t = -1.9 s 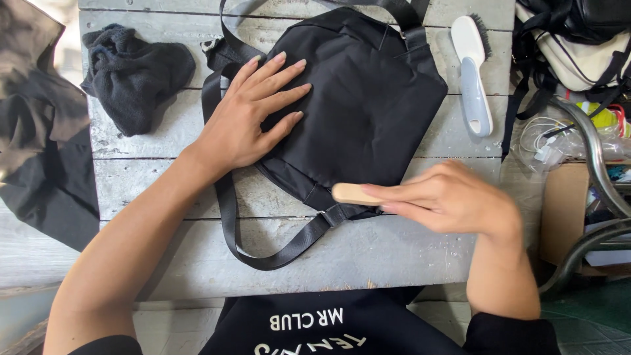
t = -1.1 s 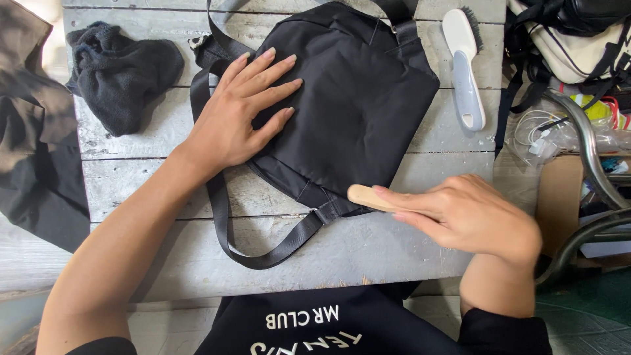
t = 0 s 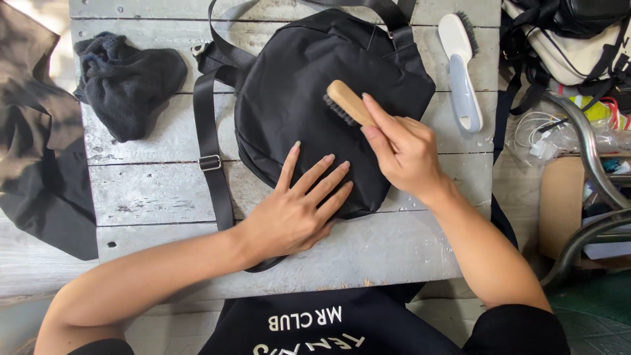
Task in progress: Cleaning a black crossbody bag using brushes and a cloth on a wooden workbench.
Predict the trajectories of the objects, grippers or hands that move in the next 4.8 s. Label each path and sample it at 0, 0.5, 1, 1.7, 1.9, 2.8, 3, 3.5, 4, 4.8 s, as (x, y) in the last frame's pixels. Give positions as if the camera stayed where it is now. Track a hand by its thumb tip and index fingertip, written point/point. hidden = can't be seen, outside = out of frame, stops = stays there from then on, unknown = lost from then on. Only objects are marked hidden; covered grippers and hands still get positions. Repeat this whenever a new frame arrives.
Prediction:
black crossbody bag: (330, 108) (325, 100) (322, 96) (323, 89) stops
small wooden brush: (363, 115) (344, 96) (372, 206) (354, 204) (368, 195) (355, 200) (362, 197) (360, 193) (355, 193) (374, 182)
left hand: (333, 223)/(351, 185) (328, 194)/(334, 178) (338, 179)/(331, 171) (337, 177)/(343, 167) (336, 178)/(340, 168) (337, 174)/(340, 167) (337, 174)/(340, 167) (337, 169)/(343, 160) (330, 153)/(336, 151) (328, 147)/(336, 148)
right hand: (370, 125)/(369, 98) (354, 105)/(350, 80) (385, 206)/(371, 196) (385, 199)/(352, 197) (399, 195)/(373, 189) (383, 208)/(355, 194) (389, 206)/(365, 193) (398, 202)/(366, 189) (375, 196)/(349, 182) (395, 191)/(376, 171)

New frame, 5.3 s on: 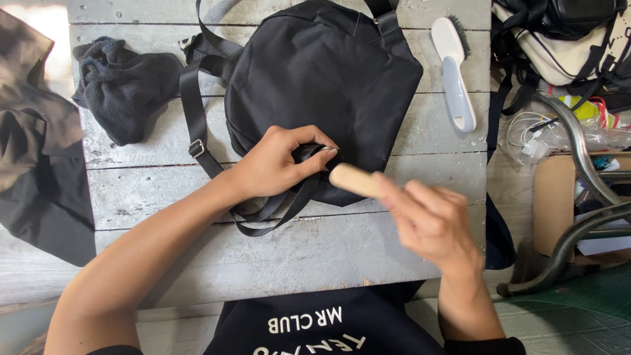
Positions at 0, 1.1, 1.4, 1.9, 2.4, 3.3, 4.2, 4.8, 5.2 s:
small wooden brush: (371, 186) (406, 197) (434, 106) (371, 84) (368, 88) stops
dark grey cleaning cloth: (124, 89) (124, 89) (124, 89) (124, 89) (124, 89) (212, 100) (320, 159) (354, 185) (357, 184)
left hand: (329, 152)/(337, 150) (332, 153)/(334, 153) (305, 176)/(335, 146) (291, 152)/(293, 152) (296, 140)/(311, 75) (198, 90)/(190, 51) (327, 187)/(330, 153) (320, 166)/(345, 136) (320, 166)/(342, 136)
right hand: (393, 198)/(371, 179) (425, 208)/(415, 187) (447, 127)/(458, 95) (376, 98)/(378, 84) (368, 106)/(374, 77) (363, 103)/(382, 62) (305, 190)/(316, 153) (363, 193)/(372, 173) (357, 183)/(347, 171)

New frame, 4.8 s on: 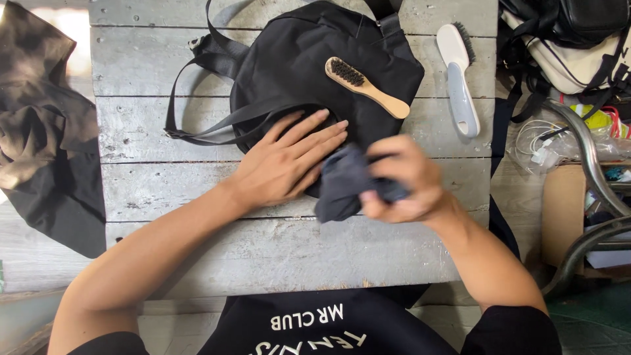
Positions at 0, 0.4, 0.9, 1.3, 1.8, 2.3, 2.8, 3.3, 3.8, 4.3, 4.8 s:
dark grey cleaning cloth: (353, 183) (357, 183) (358, 181) (365, 181) (363, 179) (363, 179) (362, 171) (355, 171) (356, 174) (347, 195) (134, 138)
left hand: (320, 164)/(345, 135) (321, 164)/(343, 136) (322, 164)/(344, 136) (322, 162)/(344, 136) (322, 161)/(346, 135) (322, 162)/(345, 136) (321, 163)/(345, 136) (321, 165)/(345, 135) (324, 162)/(347, 134) (329, 268)/(348, 164) (133, 130)/(137, 101)
right hand: (362, 192)/(371, 172) (357, 182)/(347, 170) (350, 183)/(344, 170) (365, 179)/(357, 171) (369, 176)/(349, 165) (366, 175)/(349, 164) (368, 159)/(358, 159) (346, 167)/(340, 175) (361, 171)/(354, 181) (343, 212)/(348, 187) (382, 103)/(402, 74)

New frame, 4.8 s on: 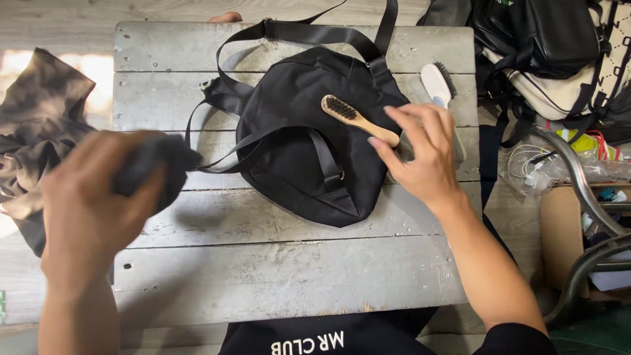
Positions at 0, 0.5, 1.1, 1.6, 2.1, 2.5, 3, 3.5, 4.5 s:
small wooden brush: (360, 121) (391, 113) (413, 107) (410, 112) stops
white and grey-blue brush: (443, 105) (443, 105) (443, 105) (441, 108) (422, 112) (406, 123) (372, 145) (322, 146) (286, 130)
dark grey cleaning cloth: (153, 170) (164, 100) (172, 98) (161, 105) stops
left hand: (152, 163)/(158, 139) (165, 77)/(153, 68) (181, 90)/(188, 82) (220, 111)/(223, 97) (241, 219)/(276, 225) (292, 218)/(301, 186) (324, 236)/(347, 214) (326, 244)/(354, 229) (325, 238)/(351, 229)
right hand: (372, 135)/(388, 110) (404, 128)/(406, 117) (408, 126)/(418, 116) (433, 117)/(450, 118) (406, 118)/(427, 125) (395, 130)/(419, 117) (378, 155)/(365, 132) (326, 158)/(335, 154) (281, 140)/(290, 132)

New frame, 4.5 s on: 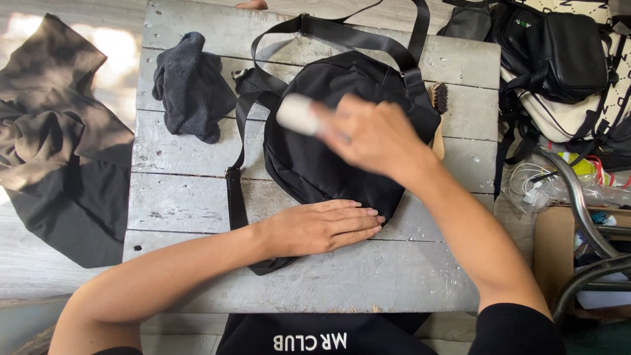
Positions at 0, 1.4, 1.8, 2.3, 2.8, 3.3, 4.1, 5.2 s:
white and grey-blue brush: (322, 124) (349, 144) (390, 130) (392, 167) (403, 209) (405, 180) (473, 107) (471, 105)
dark grey cleaning cloth: (192, 88) (192, 88) (192, 88) (192, 88) (192, 88) (192, 88) (172, 85) (313, 101)
left hand: (349, 236)/(376, 229) (354, 237)/(379, 230) (355, 237)/(379, 231) (360, 245)/(378, 242) (362, 245)/(379, 241) (363, 249)/(381, 244) (179, 94)/(155, 56) (269, 124)/(278, 89)
right hand: (317, 134)/(324, 127) (348, 160)/(356, 154) (387, 145)/(377, 123) (392, 176)/(399, 171) (406, 218)/(389, 204) (408, 192)/(403, 181) (470, 117)/(496, 89) (319, 121)/(305, 101)

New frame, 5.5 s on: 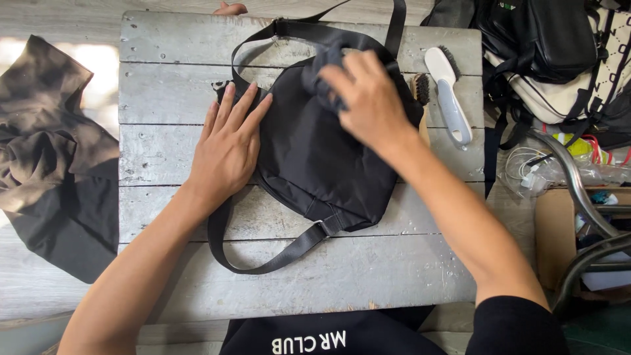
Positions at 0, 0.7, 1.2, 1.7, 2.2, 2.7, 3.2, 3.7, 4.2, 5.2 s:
black crossbody bag: (331, 141) (332, 142) (333, 141) (336, 141) (334, 142) (333, 140) (333, 140) (327, 136) (345, 143) (320, 132)
dark grey cleaning cloth: (333, 77) (384, 103) (349, 158) (334, 194) (356, 193) (352, 175) (348, 131) (300, 108) (332, 149) (425, 138)
left hand: (254, 132)/(269, 97) (256, 138)/(278, 99) (325, 132)/(347, 102) (331, 133)/(350, 103) (328, 133)/(345, 102) (322, 126)/(335, 92) (298, 120)/(307, 71) (228, 102)/(241, 46) (315, 134)/(330, 103) (313, 212)/(321, 165)
right hand: (339, 91)/(321, 74) (399, 128)/(380, 106) (358, 178)/(341, 160) (343, 211)/(325, 198) (364, 212)/(348, 193) (358, 192)/(346, 172) (358, 147)/(337, 129) (322, 127)/(291, 106) (336, 168)/(318, 149) (413, 149)/(420, 117)

